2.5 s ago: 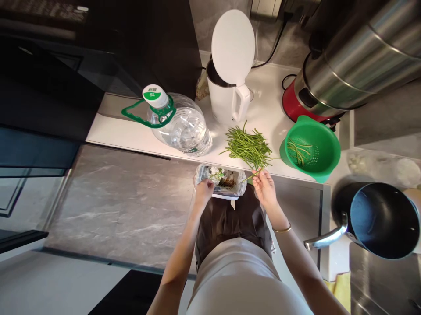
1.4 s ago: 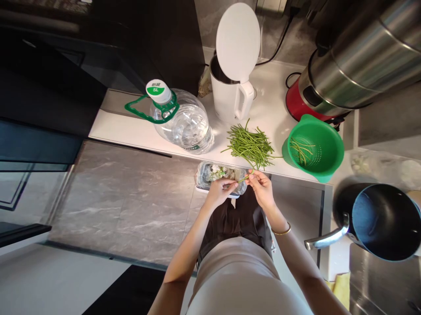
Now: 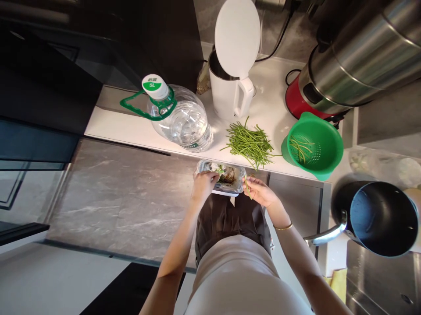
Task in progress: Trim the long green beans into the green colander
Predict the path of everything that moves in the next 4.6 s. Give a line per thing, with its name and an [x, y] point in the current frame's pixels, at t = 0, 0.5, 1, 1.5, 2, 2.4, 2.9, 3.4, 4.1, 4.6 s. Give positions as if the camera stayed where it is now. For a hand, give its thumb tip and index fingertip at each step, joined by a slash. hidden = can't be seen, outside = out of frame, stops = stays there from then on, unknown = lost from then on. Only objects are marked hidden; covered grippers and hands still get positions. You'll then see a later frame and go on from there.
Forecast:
long green bean: [247, 186] [239, 179] [240, 181] [235, 182] [260, 172] [297, 153] hidden hidden hidden hidden
long green bean: hidden hidden hidden hidden hidden hidden [248, 153] [249, 159] [240, 181] [241, 189]
left hand: [218, 175]/[219, 174] [232, 181]/[233, 178] [237, 187]/[240, 190] [228, 180]/[231, 181] [218, 178]/[216, 180] [236, 178]/[235, 178] [246, 164]/[248, 158] [240, 157]/[238, 148] [239, 183]/[239, 185] [236, 177]/[239, 175]
right hand: [247, 182]/[244, 180] [246, 173]/[246, 174] [242, 177]/[242, 176] [239, 185]/[238, 186] [262, 172]/[258, 170] [291, 151]/[291, 145] [247, 150]/[246, 145] [250, 161]/[248, 159] [241, 184]/[243, 191] [241, 178]/[239, 178]

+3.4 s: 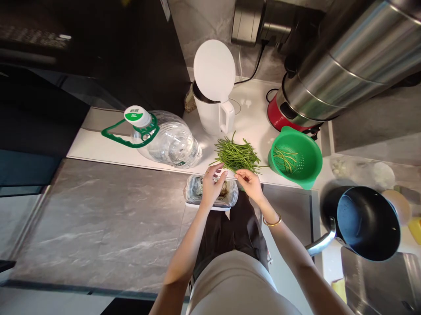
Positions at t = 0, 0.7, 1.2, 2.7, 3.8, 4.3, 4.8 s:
long green bean: [236, 174] [228, 197] [228, 205] [224, 191] [234, 192] [247, 182] [233, 190]
left hand: [226, 172]/[225, 164] [227, 199]/[227, 200] [223, 193]/[227, 191] [222, 194]/[223, 195] [221, 199]/[220, 201] [206, 195]/[207, 197] [230, 191]/[232, 188]
right hand: [236, 176]/[235, 173] [228, 200]/[231, 207] [228, 194]/[227, 193] [228, 196]/[224, 194] [247, 183]/[246, 183] [255, 179]/[256, 179] [235, 192]/[239, 190]

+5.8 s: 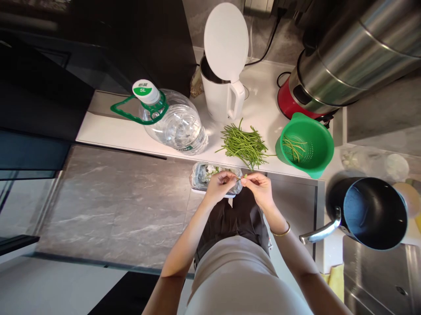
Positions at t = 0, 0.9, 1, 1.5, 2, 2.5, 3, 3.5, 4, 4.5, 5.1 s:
long green bean: hidden hidden hidden [247, 152] [245, 166] [236, 175] [258, 164] [242, 169] [231, 177] [235, 178] [235, 175]
left hand: [237, 179]/[236, 181] [223, 177]/[223, 174] [225, 175]/[227, 173] [230, 164]/[233, 161] [242, 167]/[244, 165] [236, 178]/[237, 180] [214, 178]/[216, 180] [214, 179]/[216, 179] [229, 177]/[230, 178] [234, 179]/[235, 180] unknown
right hand: [243, 181]/[246, 179] [267, 157]/[267, 151] [245, 159]/[242, 153] [246, 147]/[242, 145] [249, 170]/[246, 166] [240, 178]/[235, 176] [269, 160]/[267, 158] [249, 170]/[250, 168] [237, 180]/[231, 177] [238, 180]/[236, 177] [249, 172]/[249, 169]

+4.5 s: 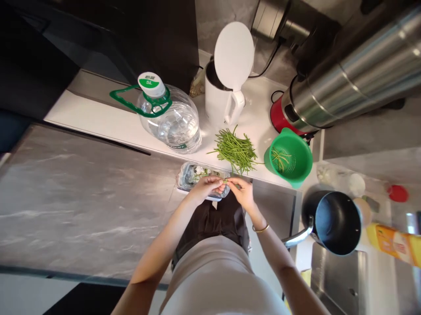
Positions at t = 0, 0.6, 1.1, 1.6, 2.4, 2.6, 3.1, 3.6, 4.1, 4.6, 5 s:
long green bean: [225, 181] [225, 178] [223, 169] [231, 178] [233, 181] [247, 179] [242, 177] [230, 181] [227, 182] [255, 177] [244, 179]
right hand: [228, 184]/[226, 181] [239, 177]/[240, 174] [237, 178]/[238, 174] [235, 186]/[229, 180] [248, 180]/[246, 178] [264, 177]/[263, 175] [253, 180]/[252, 175] [234, 186]/[230, 180] [232, 188]/[226, 183] [266, 175]/[268, 170] [258, 174]/[258, 173]

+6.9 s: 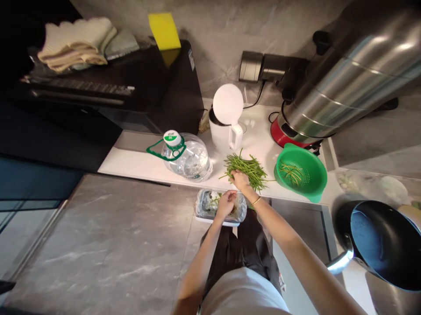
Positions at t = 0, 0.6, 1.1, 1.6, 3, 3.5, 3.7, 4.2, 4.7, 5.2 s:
long green bean: [232, 178] [249, 171] [243, 189] [239, 197] [238, 203] [239, 206] [239, 204] [264, 192] [262, 200] [245, 207]
left hand: [236, 196]/[237, 193] [235, 183]/[236, 181] [242, 191]/[243, 192] [237, 201]/[240, 200] [236, 200]/[233, 209] [236, 200]/[236, 210] [235, 198]/[236, 210] [217, 202]/[219, 208] unknown
right hand: [232, 178]/[231, 176] [255, 169]/[254, 165] [249, 196]/[243, 190] [244, 201]/[238, 196] [243, 208]/[239, 204] [246, 211]/[238, 206] [243, 207]/[239, 205] [276, 189]/[274, 185] [271, 196]/[269, 193] [251, 211]/[245, 204]

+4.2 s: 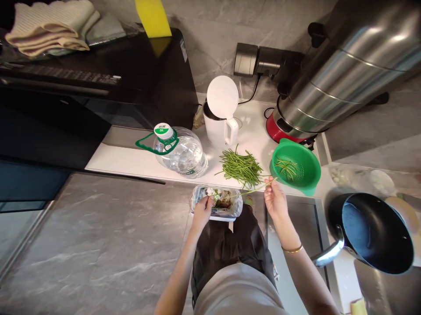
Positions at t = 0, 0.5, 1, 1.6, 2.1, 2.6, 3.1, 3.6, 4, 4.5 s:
long green bean: [261, 186] [259, 194] [241, 201] [240, 206] [260, 194] [241, 198] [239, 201] [238, 199] [259, 193] [240, 198]
right hand: [272, 182]/[270, 179] [267, 190]/[265, 187] [247, 205]/[241, 198] [245, 209]/[245, 206] [278, 192]/[280, 190] [248, 200]/[247, 195] [245, 205]/[238, 200] [244, 203]/[241, 199] [269, 186]/[269, 185] [251, 193]/[252, 190]

